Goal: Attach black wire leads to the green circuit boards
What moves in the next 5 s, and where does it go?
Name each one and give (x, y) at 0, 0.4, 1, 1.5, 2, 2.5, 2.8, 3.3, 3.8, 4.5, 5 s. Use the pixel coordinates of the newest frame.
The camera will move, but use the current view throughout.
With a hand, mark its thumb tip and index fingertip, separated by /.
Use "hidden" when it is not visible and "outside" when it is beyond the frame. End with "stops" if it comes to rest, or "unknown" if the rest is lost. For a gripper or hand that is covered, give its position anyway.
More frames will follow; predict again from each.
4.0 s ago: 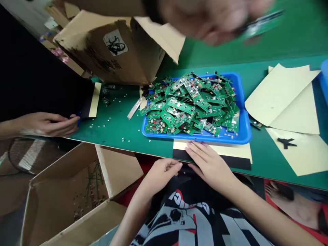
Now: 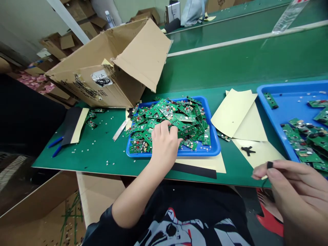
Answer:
green circuit board: hidden (199, 158) (212, 167) (208, 165) (213, 170) (214, 169) (213, 168) (212, 163) (206, 173) (208, 174) (211, 168)
thin black tape strip: (269, 169) (242, 154) (216, 154) (223, 150) (216, 153) (214, 153) (213, 151) (232, 157) (220, 150) (230, 153) (227, 160)
left hand: (177, 137)/(175, 133) (196, 161)/(193, 160) (217, 165)/(214, 164) (213, 159)/(210, 156) (212, 158)/(221, 151) (211, 157)/(218, 150) (212, 154)/(217, 149) (210, 150)/(217, 145) (215, 152)/(219, 154) (213, 159)/(219, 154) (211, 158)/(212, 146)
right hand: (263, 171)/(269, 168) (242, 157)/(241, 153) (220, 156)/(213, 155) (225, 155)/(219, 150) (221, 161)/(213, 160) (219, 166)/(209, 159) (222, 167)/(207, 157) (227, 158)/(215, 153) (222, 155)/(214, 152) (225, 154)/(222, 155) (229, 161)/(223, 163)

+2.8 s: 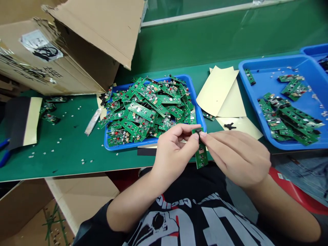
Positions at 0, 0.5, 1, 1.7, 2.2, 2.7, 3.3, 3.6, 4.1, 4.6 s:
green circuit board: (200, 150) (198, 145) (194, 156) (195, 156) (198, 150) (201, 153) (202, 152) (200, 152) (194, 150) (194, 155)
thin black tape strip: (199, 132) (219, 135) (206, 130) (216, 132) (214, 139) (204, 136) (204, 135) (203, 135) (202, 129) (204, 139)
left hand: (198, 135)/(203, 129) (197, 131)/(203, 125) (202, 133)/(205, 134) (200, 141)/(205, 135) (197, 140)/(198, 127) (200, 140)/(203, 130) (201, 139)/(204, 128) (199, 136)/(204, 129) (195, 133)/(201, 127) (200, 144)/(209, 126)
right hand: (208, 148)/(194, 140) (213, 137)/(201, 133) (208, 135)/(200, 133) (211, 133)/(209, 135) (215, 140)/(210, 142) (208, 139)/(206, 140) (209, 139)/(205, 142) (208, 141)/(205, 144) (212, 138)/(202, 133) (214, 139)/(204, 140)

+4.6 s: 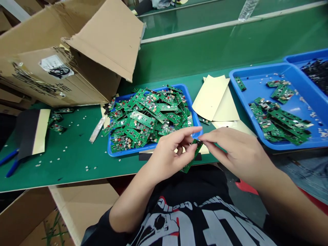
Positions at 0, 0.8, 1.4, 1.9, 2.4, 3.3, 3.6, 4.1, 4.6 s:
green circuit board: (191, 157) (190, 155) (182, 138) hidden hidden (214, 151) (207, 147) (194, 138) (191, 144)
thin black tape strip: (199, 142) (201, 143) (202, 144) (203, 144) (200, 145) (200, 149) (200, 146) (198, 139) (194, 132)
left hand: (196, 147)/(203, 131) (202, 147)/(198, 143) (196, 143)/(194, 131) (193, 145)/(197, 141) (193, 149)/(196, 144) (204, 155)/(198, 146) (208, 160)/(199, 141) (205, 152)/(195, 133) (190, 137)/(204, 136)
right hand: (207, 141)/(199, 143) (206, 142)/(202, 142) (214, 152)/(203, 156) (206, 146)/(202, 154) (204, 148)/(205, 153) (206, 151)/(207, 158) (204, 149)/(205, 157) (205, 140)/(204, 150) (202, 137)/(199, 139)

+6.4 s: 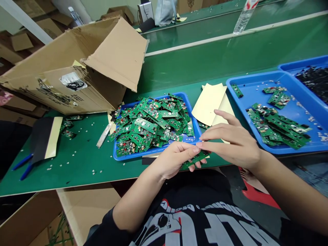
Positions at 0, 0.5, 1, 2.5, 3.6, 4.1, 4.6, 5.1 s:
green circuit board: (195, 159) (190, 145) hidden (191, 141) (193, 159) (187, 143) (193, 131) (203, 130)
thin black tape strip: hidden (242, 141) (214, 141) (223, 144) (208, 157) (217, 146) (212, 146) (212, 143)
left hand: (208, 149)/(207, 161) (198, 149)/(198, 138) (189, 146)/(196, 143) (191, 149)/(198, 146) (201, 166)/(199, 160) (197, 148)/(198, 139) (201, 157)/(200, 149) (201, 151)/(200, 131)

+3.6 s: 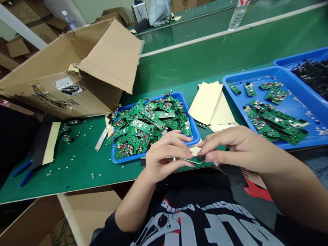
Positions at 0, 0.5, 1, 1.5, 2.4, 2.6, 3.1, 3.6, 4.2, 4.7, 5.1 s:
green circuit board: (188, 160) (182, 144) (188, 132) (197, 130) (188, 139) (188, 143) (208, 144) (246, 105) (262, 104) hidden hidden
thin black tape strip: (202, 158) (211, 147) (206, 146) (205, 143) (200, 142) (203, 141) (238, 129) (279, 143) (278, 113) (251, 122) (228, 130)
left hand: (195, 167)/(193, 162) (192, 149)/(192, 140) (196, 158)/(194, 150) (195, 152)/(193, 132) (192, 145)/(200, 125) (191, 142)/(203, 132) (202, 140)/(207, 132) (237, 96)/(241, 92) (255, 103)/(256, 94) (179, 132)/(180, 125) (152, 116)/(139, 110)
right hand: (202, 159)/(197, 162) (200, 144)/(193, 150) (201, 147)/(196, 153) (199, 142)/(194, 149) (197, 142)/(197, 148) (198, 139)/(199, 146) (227, 122)/(222, 125) (277, 141)/(277, 139) (286, 112)/(285, 108) unknown

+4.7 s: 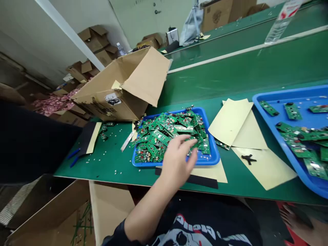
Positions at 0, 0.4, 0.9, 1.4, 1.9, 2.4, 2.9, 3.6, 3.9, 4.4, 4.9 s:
green circuit board: hidden hidden (181, 144) (201, 162) (191, 155) (197, 171) (195, 182) (196, 185) (192, 167) (197, 170) (198, 169)
thin black tape strip: (290, 153) (255, 157) (214, 161) (211, 156) (217, 157) (209, 152) (209, 156) (216, 165) (219, 167) (212, 163) (212, 164)
left hand: (197, 149)/(198, 141) (172, 128)/(161, 121) (176, 137)/(177, 131) (192, 167)/(196, 172) (182, 149)/(186, 139) (202, 156)/(210, 153) (208, 166)/(211, 160) (204, 167)/(211, 163) (192, 150)/(204, 150) (198, 160)/(209, 148) (200, 158)/(210, 149)

